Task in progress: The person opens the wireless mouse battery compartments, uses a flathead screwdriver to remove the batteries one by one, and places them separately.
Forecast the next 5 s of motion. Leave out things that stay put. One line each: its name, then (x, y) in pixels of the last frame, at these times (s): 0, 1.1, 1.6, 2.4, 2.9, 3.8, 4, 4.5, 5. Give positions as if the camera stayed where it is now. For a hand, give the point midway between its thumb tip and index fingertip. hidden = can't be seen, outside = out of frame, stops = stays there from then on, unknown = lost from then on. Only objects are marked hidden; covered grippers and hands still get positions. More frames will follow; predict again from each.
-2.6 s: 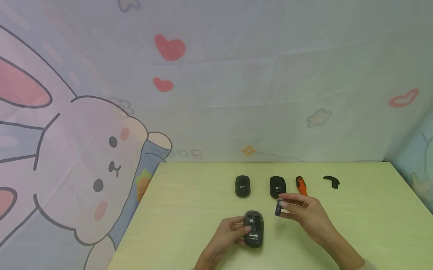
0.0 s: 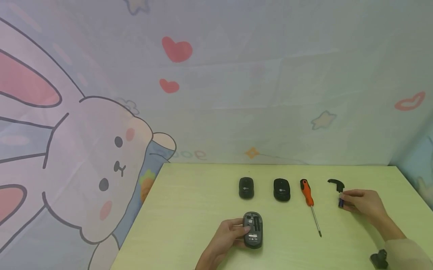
black wireless mouse: (252, 229) (251, 230) (250, 229) (247, 225) (247, 226) (243, 223) (239, 221) (228, 210) (216, 200)
left hand: (247, 218) (246, 218) (244, 217) (241, 214) (241, 214) (237, 211) (234, 208) (223, 200) (213, 191)
right hand: (332, 191) (332, 191) (332, 187) (276, 213) (251, 228) (244, 224) (241, 222) (230, 211) (221, 201)

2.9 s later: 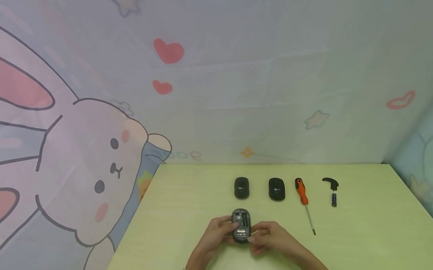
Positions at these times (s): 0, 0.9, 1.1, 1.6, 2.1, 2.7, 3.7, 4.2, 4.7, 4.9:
black wireless mouse: (242, 226) (238, 222) (234, 220) (222, 210) (211, 200) (208, 192) (208, 188) stops
left hand: (236, 214) (232, 211) (229, 208) (219, 200) (208, 192) (204, 184) (203, 181) (203, 181) (203, 178) (209, 180)
right hand: (246, 228) (239, 224) (236, 222) (225, 211) (217, 201) (212, 192) (212, 187) (212, 190) (213, 188) (217, 186)

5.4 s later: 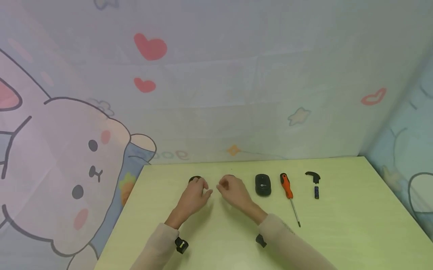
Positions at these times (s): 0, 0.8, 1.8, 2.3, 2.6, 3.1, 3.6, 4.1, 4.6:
black wireless mouse: (229, 185) (229, 185) (229, 186) (229, 186) (228, 187) (231, 193) (237, 207) (241, 213) (244, 218)
left hand: (208, 187) (221, 187) (226, 184) (226, 184) (226, 184) (229, 187) (233, 199) (237, 208) (239, 211)
right hand: (217, 183) (230, 187) (229, 185) (229, 185) (227, 185) (229, 190) (237, 197) (240, 200) (243, 202)

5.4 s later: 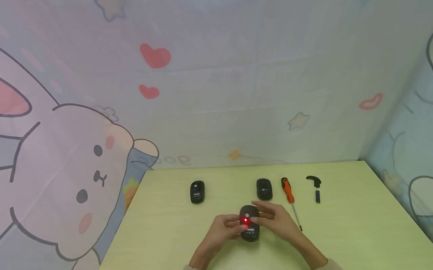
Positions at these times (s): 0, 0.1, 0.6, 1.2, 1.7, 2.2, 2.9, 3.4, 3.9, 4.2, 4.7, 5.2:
curved black battery cover: (253, 212) (253, 212) (253, 211) (255, 211) (252, 213) (252, 214) (253, 213) (253, 208) (257, 202) (264, 197) (278, 189) (294, 186)
right hand: (248, 205) (247, 206) (247, 206) (248, 207) (246, 206) (247, 206) (248, 206) (249, 202) (255, 197) (262, 192) (276, 186) (291, 182)

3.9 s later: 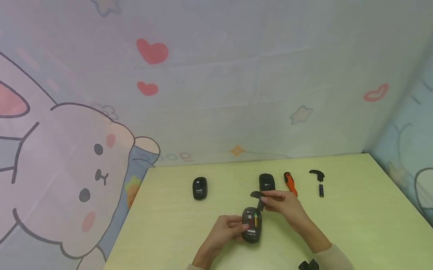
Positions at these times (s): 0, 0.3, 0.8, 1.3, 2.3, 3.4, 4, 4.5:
curved black battery cover: (260, 198) (266, 193) (281, 185) (297, 182) (330, 175) (338, 173) stops
right hand: (258, 193) (265, 188) (279, 182) (294, 178) (321, 170) (333, 168) (334, 170) (331, 167)

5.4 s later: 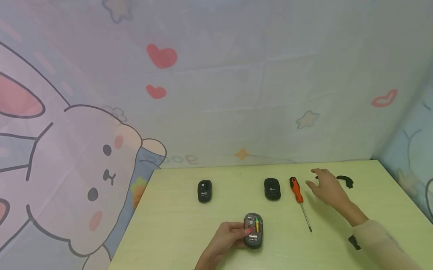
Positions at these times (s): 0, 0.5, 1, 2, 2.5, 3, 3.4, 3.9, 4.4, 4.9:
orange-handled screwdriver: (300, 202) (300, 202) (300, 203) (302, 203) (299, 195) (295, 195) (287, 193) (282, 194) (278, 196) (270, 196)
right hand: (301, 175) (290, 181) (286, 186) (289, 184) (288, 177) (285, 176) (280, 175) (278, 175) (276, 174) (271, 177)

